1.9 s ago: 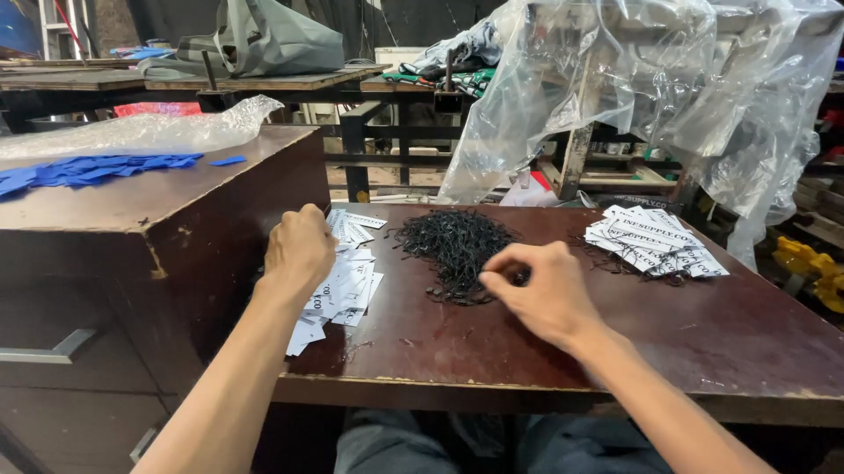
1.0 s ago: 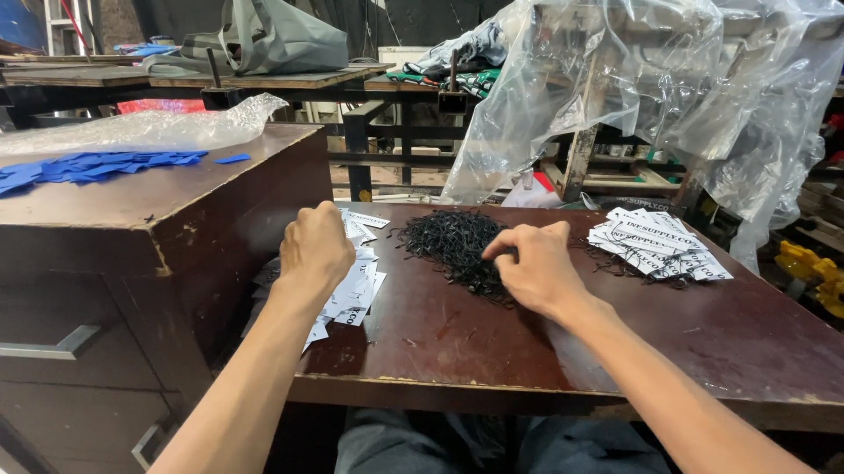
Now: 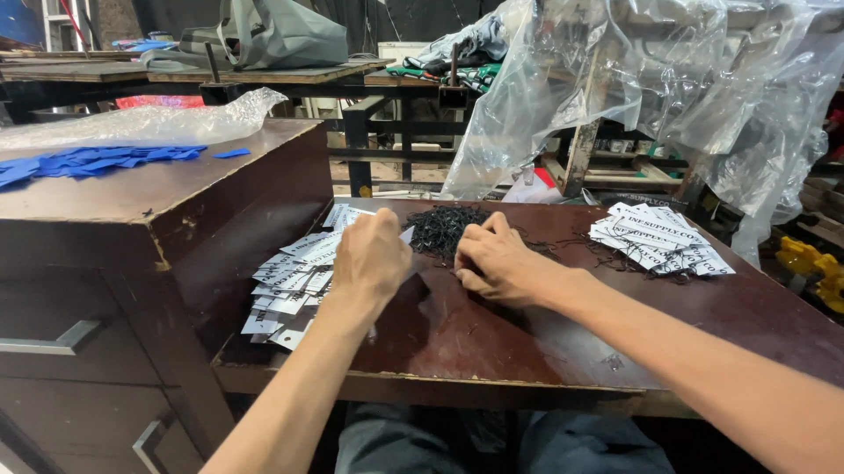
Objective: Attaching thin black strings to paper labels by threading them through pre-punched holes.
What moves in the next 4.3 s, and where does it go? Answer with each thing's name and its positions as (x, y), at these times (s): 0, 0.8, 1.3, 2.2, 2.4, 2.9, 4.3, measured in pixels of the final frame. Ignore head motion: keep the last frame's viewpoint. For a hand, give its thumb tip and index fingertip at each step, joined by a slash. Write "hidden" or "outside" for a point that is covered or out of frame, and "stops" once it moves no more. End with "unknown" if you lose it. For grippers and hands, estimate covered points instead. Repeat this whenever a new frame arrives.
white printed paper label: (406, 236) (457, 242) (462, 265) (446, 249) stops
left hand: (390, 254)/(391, 256) (452, 256)/(457, 247) (482, 281)/(452, 241) (466, 263)/(452, 252) (465, 262)/(452, 253) (468, 264)/(453, 253) (471, 265)/(464, 257)
right hand: (460, 278)/(467, 272) (480, 261)/(477, 265) (493, 268)/(496, 271) (487, 274)/(498, 255) (489, 272)/(499, 257) (487, 271)/(501, 254) (479, 281)/(480, 265)

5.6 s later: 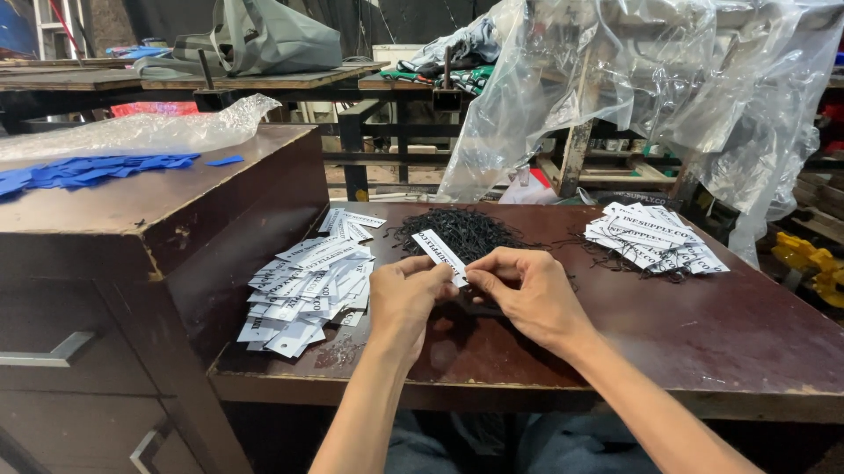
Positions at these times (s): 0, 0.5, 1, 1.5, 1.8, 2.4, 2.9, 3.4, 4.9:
white printed paper label: (440, 257) (425, 247) (410, 229) (410, 237) (405, 236) (390, 231) (387, 225) (378, 215) (388, 217)
thin black string: (466, 278) (461, 272) (443, 273) (448, 281) (437, 282) (421, 277) (423, 277) (412, 280) (427, 278)
left hand: (445, 279)/(440, 266) (447, 275)/(443, 259) (424, 263)/(432, 262) (414, 269)/(424, 268) (410, 270)/(417, 269) (400, 267)/(407, 265) (406, 258)/(394, 255) (399, 254)/(385, 245) (412, 262)/(400, 252)
right hand: (466, 272)/(458, 272) (469, 256)/(462, 260) (469, 268)/(466, 249) (480, 298)/(473, 283) (465, 288)/(449, 277) (484, 297)/(466, 294) (460, 307)/(443, 303) (456, 287)/(450, 278) (428, 303)/(425, 292)

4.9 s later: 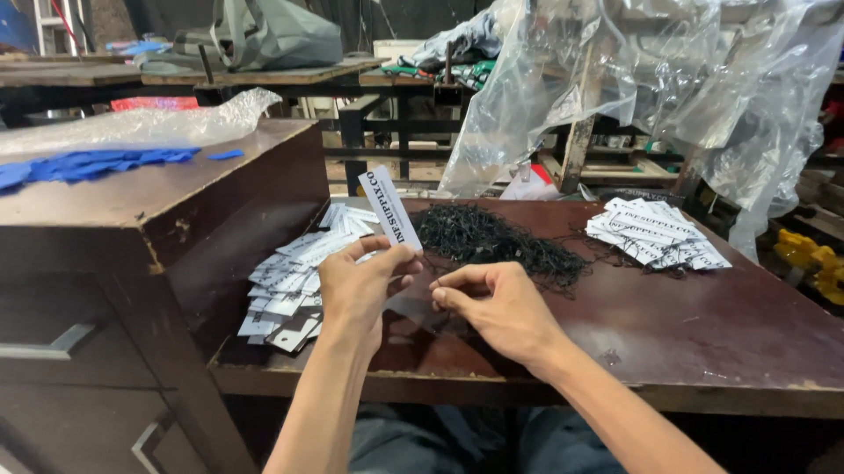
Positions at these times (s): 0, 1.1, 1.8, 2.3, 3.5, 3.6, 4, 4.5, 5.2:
white printed paper label: (390, 211) (395, 200) (375, 214) (387, 221) (451, 283) (453, 279) (476, 282) (637, 203) (653, 214)
thin black string: (429, 273) (433, 276) (425, 270) (444, 270) (474, 273) (474, 275) (472, 285) (634, 221) hidden
left hand: (415, 256)/(402, 247) (420, 246)/(403, 236) (401, 253)/(390, 240) (407, 250)/(401, 239) (434, 274)/(441, 279) (437, 271)/(441, 280) (454, 271)/(464, 263) (422, 257)/(429, 267) (419, 260)/(428, 269)
right hand: (430, 297)/(427, 286) (445, 301)/(443, 287) (461, 308)/(459, 293) (497, 296)/(496, 281) (529, 259)/(526, 256) (525, 271)/(521, 266) (502, 270)/(504, 284) (676, 220)/(674, 213) (483, 246)/(480, 238)

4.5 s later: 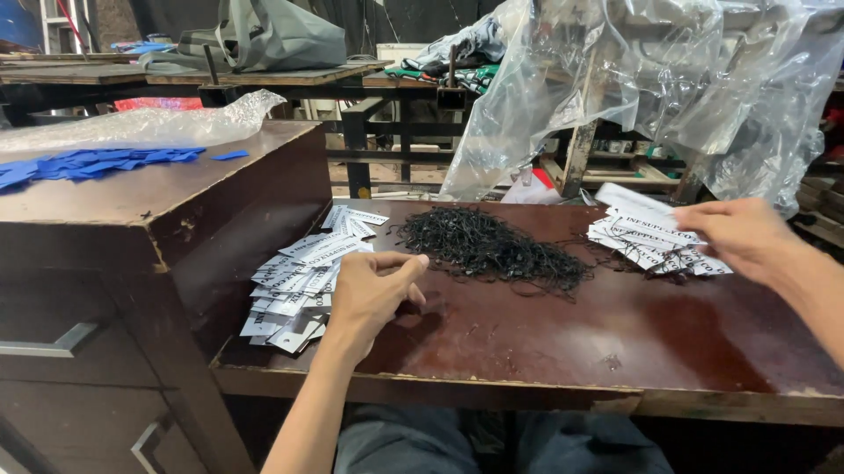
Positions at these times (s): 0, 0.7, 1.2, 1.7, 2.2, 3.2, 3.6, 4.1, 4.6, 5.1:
white printed paper label: (638, 205) (654, 217) hidden hidden hidden hidden hidden hidden hidden hidden
white printed paper label: hidden hidden hidden hidden hidden hidden (391, 220) (362, 214) (342, 215) (406, 216)
left hand: (424, 258)/(431, 268) (421, 261)/(430, 270) (424, 263)/(433, 277) (425, 263)/(432, 278) (408, 250)/(415, 253) (324, 236)/(321, 211) (403, 222)/(387, 215) (376, 241)/(368, 229) (338, 252)/(336, 236) (407, 252)/(407, 243)
right hand: (677, 223)/(675, 216) (484, 247)/(482, 239) (596, 235)/(614, 214) (603, 230)/(608, 202) (466, 235)/(458, 227) (485, 255)/(483, 254) (494, 245)/(490, 242) (469, 241)/(466, 240) (399, 274)/(402, 279) (446, 246)/(450, 257)

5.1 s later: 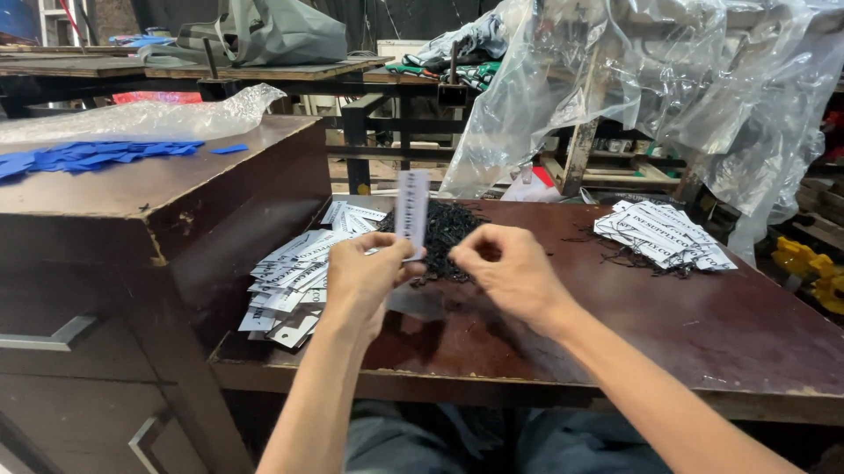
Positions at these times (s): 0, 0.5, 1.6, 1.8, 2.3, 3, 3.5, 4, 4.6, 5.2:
white printed paper label: (411, 213) (440, 239) (456, 250) (457, 251) (459, 251) (453, 255) (415, 263) (388, 249) (371, 243) (360, 223)
thin black string: (451, 261) (480, 275) (481, 283) (482, 285) (477, 284) (474, 281) (454, 290) (452, 283) (433, 282) (404, 266)
left hand: (412, 250)/(412, 241) (465, 260)/(462, 263) (474, 273)/(472, 280) (475, 275)/(473, 282) (479, 283)/(474, 288) (464, 278)/(465, 282) (434, 283)/(437, 290) (397, 271)/(403, 275) (412, 257)/(384, 254) (403, 243)/(384, 233)
right hand: (451, 244)/(455, 255) (486, 277)/(498, 265) (484, 279)/(508, 264) (486, 283)/(510, 262) (482, 281)/(500, 273) (475, 271)/(468, 272) (471, 281)/(465, 287) (485, 267)/(477, 275) (450, 291)/(444, 295) (445, 262)/(440, 251)

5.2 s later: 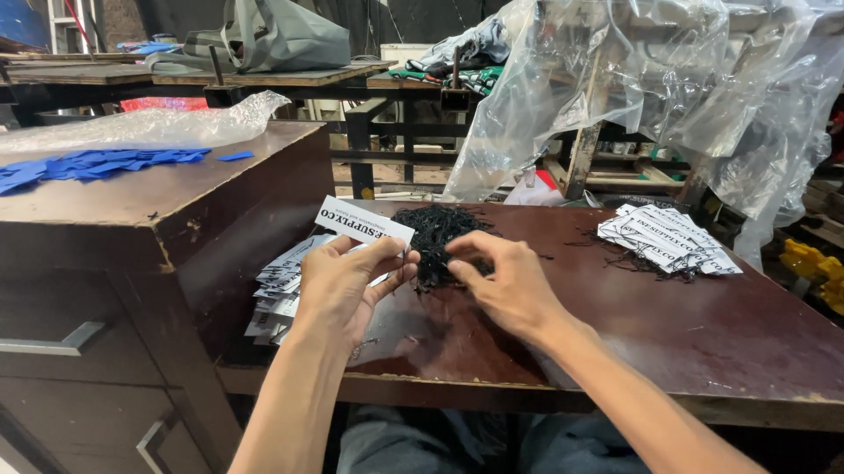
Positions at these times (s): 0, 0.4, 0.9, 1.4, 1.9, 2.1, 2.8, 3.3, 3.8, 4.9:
white printed paper label: (364, 225) (363, 222) (353, 205) (352, 211) (361, 216) (363, 216) (402, 235) (425, 262) (432, 267) (647, 208)
thin black string: (407, 269) (403, 276) (398, 256) (397, 256) (406, 285) (401, 285) (424, 256) (444, 251) (452, 262) hidden
left hand: (406, 245)/(387, 235) (404, 247)/(386, 236) (397, 225)/(382, 217) (397, 230)/(383, 221) (408, 234)/(389, 227) (409, 234)/(392, 227) (392, 249)/(399, 238) (404, 258)/(416, 253) (408, 258)/(423, 254) (414, 268)/(426, 273)
right hand: (449, 264)/(443, 253) (446, 278)/(458, 255) (484, 267)/(494, 245) (477, 270)/(471, 248) (391, 276)/(402, 272) (397, 277)/(405, 273) (473, 236)/(465, 231) (492, 226)/(492, 225) (505, 250)/(503, 248) (680, 215)/(688, 210)

